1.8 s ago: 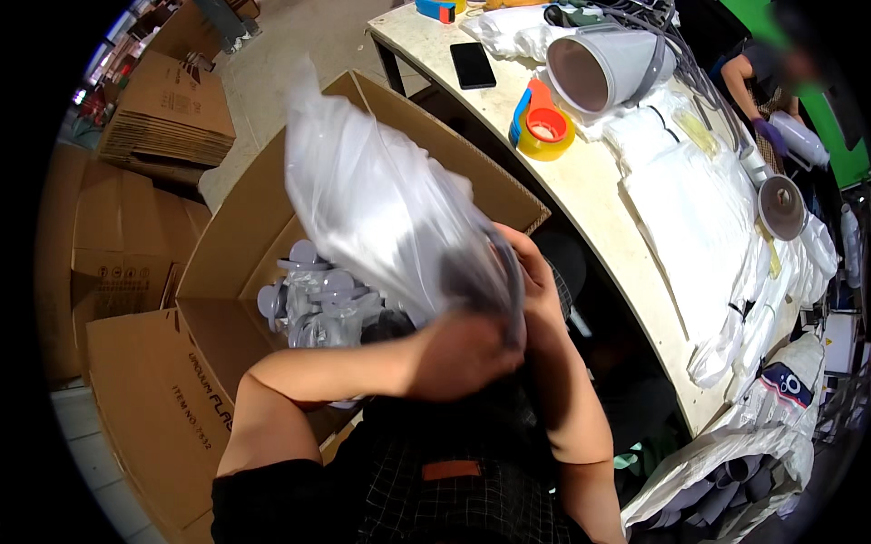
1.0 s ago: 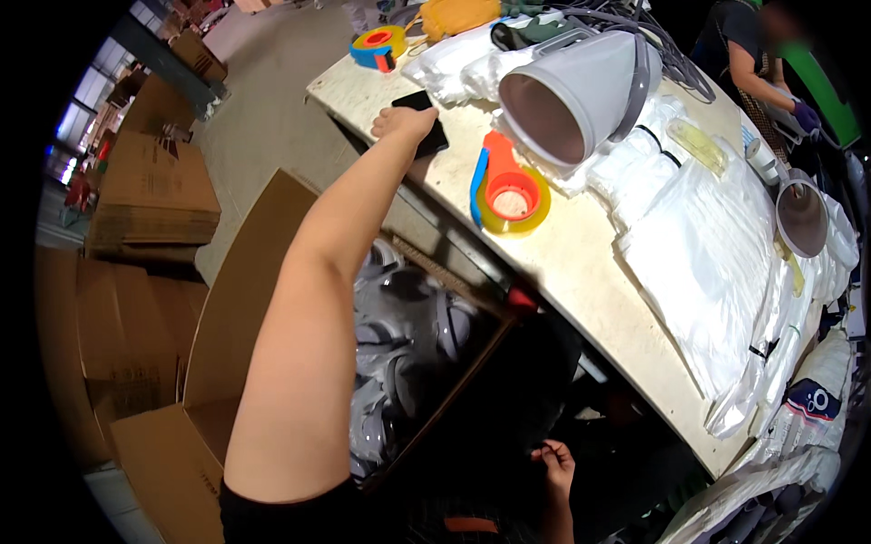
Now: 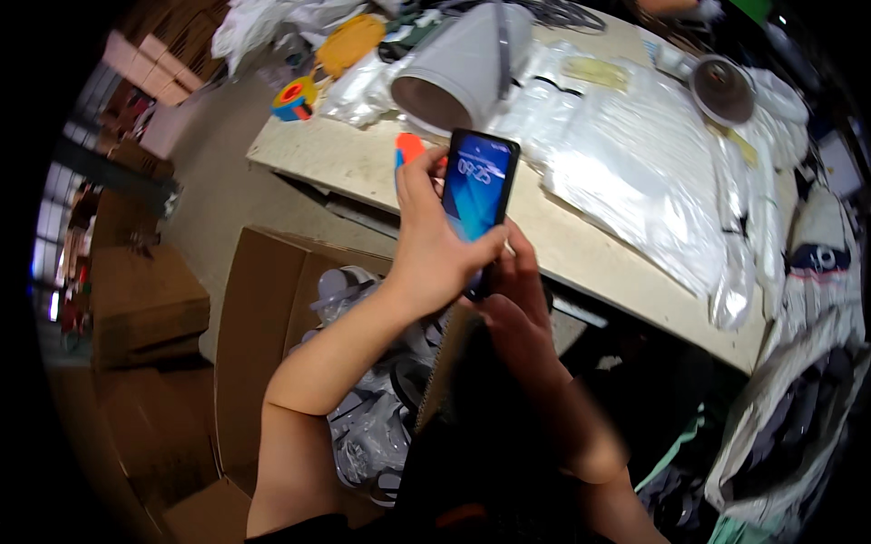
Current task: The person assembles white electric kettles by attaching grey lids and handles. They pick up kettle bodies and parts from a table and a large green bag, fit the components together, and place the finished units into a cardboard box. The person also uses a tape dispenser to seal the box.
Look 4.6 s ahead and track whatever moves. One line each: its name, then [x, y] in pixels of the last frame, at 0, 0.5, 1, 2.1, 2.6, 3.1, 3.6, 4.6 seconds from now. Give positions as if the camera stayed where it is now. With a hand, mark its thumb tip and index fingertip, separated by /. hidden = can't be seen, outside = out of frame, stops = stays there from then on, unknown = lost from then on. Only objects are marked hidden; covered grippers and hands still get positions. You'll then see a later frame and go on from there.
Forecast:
black smartphone: [476, 204] [598, 313] [607, 329] [597, 326] [610, 332] stops
left hand: [497, 230]/[442, 155] [567, 311]/[573, 303] [594, 328]/[593, 310] [584, 327]/[585, 310] [583, 373]/[591, 311] [573, 357]/[586, 313] [594, 340]/[588, 311] [560, 321]/[589, 307]
right hand: [491, 292]/[500, 226] [613, 364]/[593, 301] [596, 379]/[600, 315] [569, 392]/[594, 316] [591, 398]/[602, 317] [592, 400]/[605, 321] [572, 395]/[600, 315] [595, 394]/[600, 320]

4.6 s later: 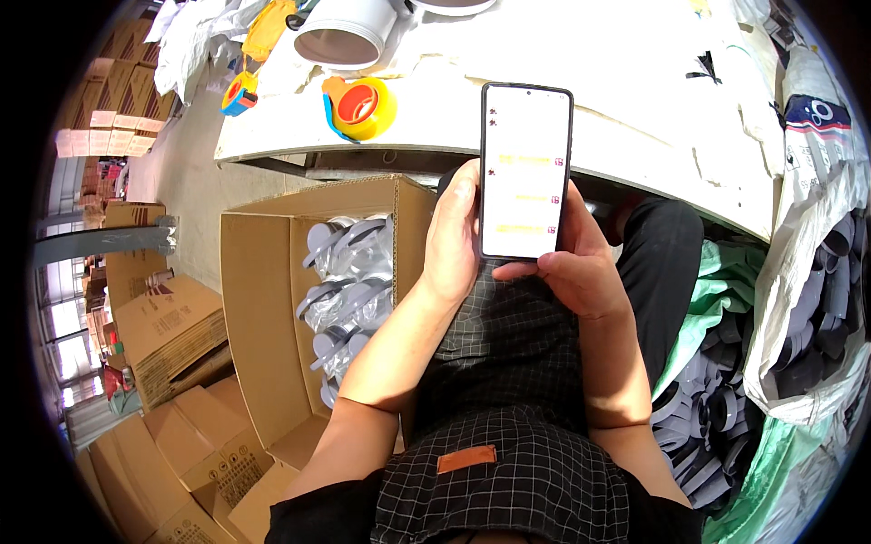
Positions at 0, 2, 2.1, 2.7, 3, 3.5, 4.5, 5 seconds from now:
left hand: [462, 172]/[512, 159] [469, 178]/[511, 162] [469, 178]/[511, 163] [465, 178]/[509, 159] [464, 179]/[508, 160] [479, 187]/[511, 162] [477, 183]/[510, 167] [467, 178]/[504, 169]
right hand: [542, 253]/[534, 173] [536, 254]/[534, 168] [535, 254]/[534, 168] [534, 255]/[535, 168] [535, 256]/[536, 168] [511, 250]/[536, 175] [528, 232]/[537, 176] [529, 239]/[531, 177]

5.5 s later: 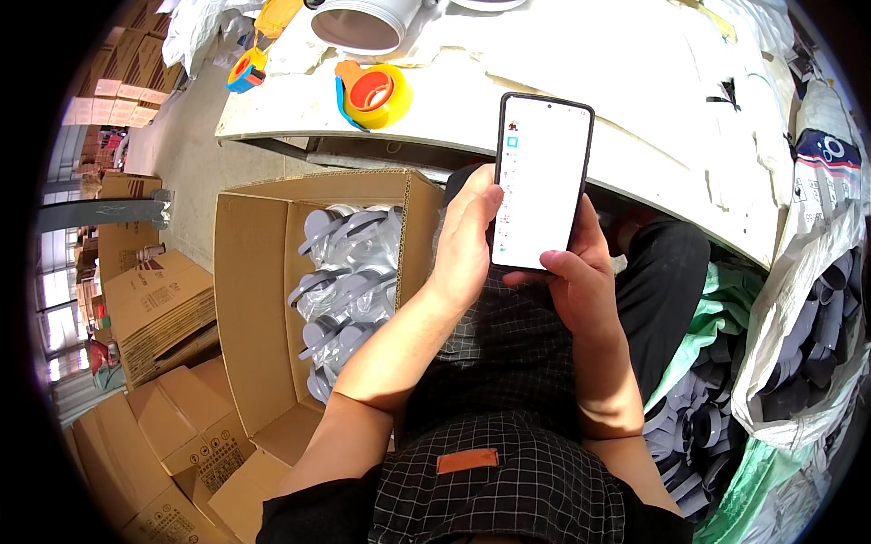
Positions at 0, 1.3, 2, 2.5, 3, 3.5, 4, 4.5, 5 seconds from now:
black smartphone: [542, 182] [532, 186] [531, 184] [531, 185] [515, 193] stops
left hand: [491, 186]/[525, 173] [492, 182]/[521, 178] [482, 179]/[520, 178] [481, 181]/[517, 179] [469, 167]/[507, 180] [459, 169]/[502, 186] [460, 171]/[507, 182] stops
right hand: [546, 253]/[553, 180] [540, 264]/[544, 184] [532, 268]/[543, 181] [533, 269]/[542, 181] [526, 277]/[527, 190] [527, 277]/[528, 186] [530, 275]/[530, 186] [529, 278]/[529, 187] [526, 281]/[524, 191]

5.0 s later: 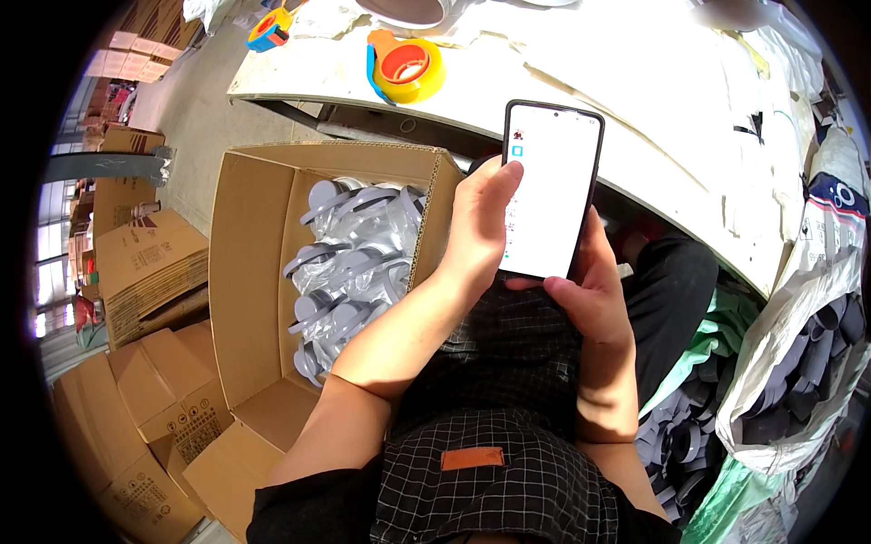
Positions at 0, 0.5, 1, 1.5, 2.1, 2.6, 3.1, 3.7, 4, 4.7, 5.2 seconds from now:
black smartphone: [551, 190] [554, 187] [554, 187] [552, 185] [556, 186] [556, 186] [556, 186] [552, 185] [557, 182] [278, 46] [292, 63]
white flask body with grey handle: hidden hidden hidden hidden [647, 105] [647, 105] [647, 105] [647, 105] [647, 105] [647, 105] [711, 26]
left hand: [510, 157]/[544, 173] [501, 156]/[538, 182] [501, 156]/[541, 177] [499, 155]/[540, 175] [513, 165]/[544, 173] [532, 185]/[543, 164] [507, 168]/[541, 175] [499, 164]/[537, 177] [554, 206]/[531, 169] [299, 69]/[276, 78] [282, 71]/[254, 77]
right hand: [551, 280]/[558, 189] [554, 278]/[561, 185] [554, 278]/[561, 185] [553, 274]/[559, 184] [556, 277]/[563, 184] [555, 281]/[557, 184] [552, 279]/[559, 184] [552, 278]/[558, 184] [577, 266]/[559, 177] [594, 188]/[571, 165] [744, 112]/[738, 96]

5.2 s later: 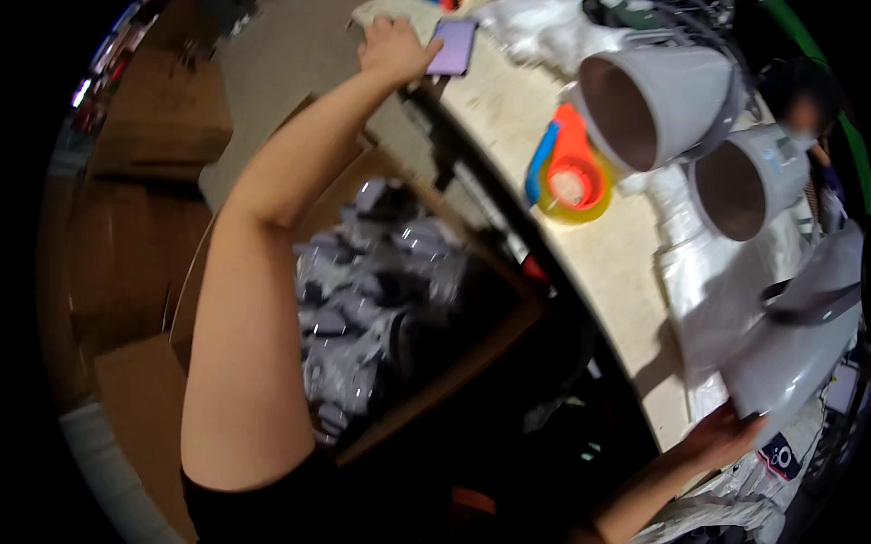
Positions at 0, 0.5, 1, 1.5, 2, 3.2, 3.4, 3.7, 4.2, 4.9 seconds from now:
black smartphone: [452, 48] [429, 60] stops
cardboard packing box: [354, 292] [354, 292] [354, 292] [339, 333] [343, 339] [344, 335] [344, 322] [340, 307] [321, 324] [300, 300]
white flask body with grey handle: [796, 340] [764, 348] stops
left hand: [435, 46]/[400, 26] [473, 274]/[447, 235] [386, 366]/[360, 328] [363, 412]/[365, 387] [321, 420]/[318, 382] [265, 298]/[269, 313] [296, 296]/[273, 286] [364, 298]/[331, 270] [264, 401]/[222, 385] [222, 389]/[210, 375]
right hand: [761, 415]/[767, 391] [675, 356]/[693, 331] [530, 299]/[550, 255] [521, 281]/[530, 245] [525, 274]/[534, 240] [520, 272]/[532, 239] [523, 278]/[535, 247] [518, 282]/[537, 253] [499, 244]/[506, 228] [474, 355]/[485, 339]

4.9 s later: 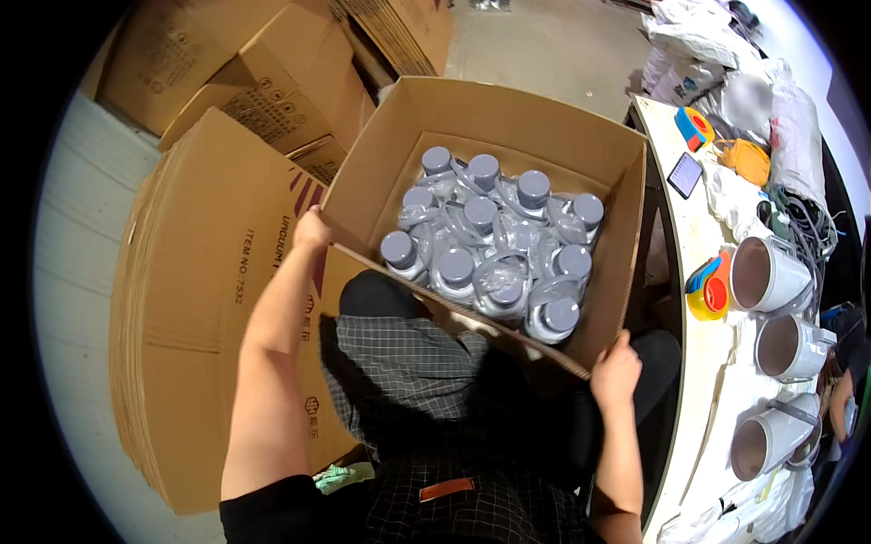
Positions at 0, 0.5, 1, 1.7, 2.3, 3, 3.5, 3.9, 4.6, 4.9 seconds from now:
cardboard packing box: [487, 224] [518, 252] [518, 204] [500, 231] [485, 224] [458, 205] [476, 228] [493, 224] [524, 212] [510, 220]
blue and orange tape dispenser: [709, 287] [709, 287] [709, 287] [709, 287] [638, 211] [493, 214] [422, 159] [584, 258] [588, 277] [593, 284]
left hand: [326, 229]/[322, 210] [511, 191]/[502, 166] [473, 258]/[476, 238] [468, 216]/[475, 192] [516, 244]/[517, 207] [466, 199]/[469, 206] [401, 150]/[400, 156] [520, 208]/[514, 186] [581, 258]/[581, 226] [580, 261]/[574, 232]
right hand: [603, 344]/[616, 339] [538, 243]/[566, 223] [527, 157]/[555, 129] [524, 188]/[556, 168] [650, 227]/[662, 217] [505, 218]/[508, 210] [421, 172]/[428, 156] [596, 278]/[589, 246] [578, 276]/[591, 282] [586, 277]/[595, 281]

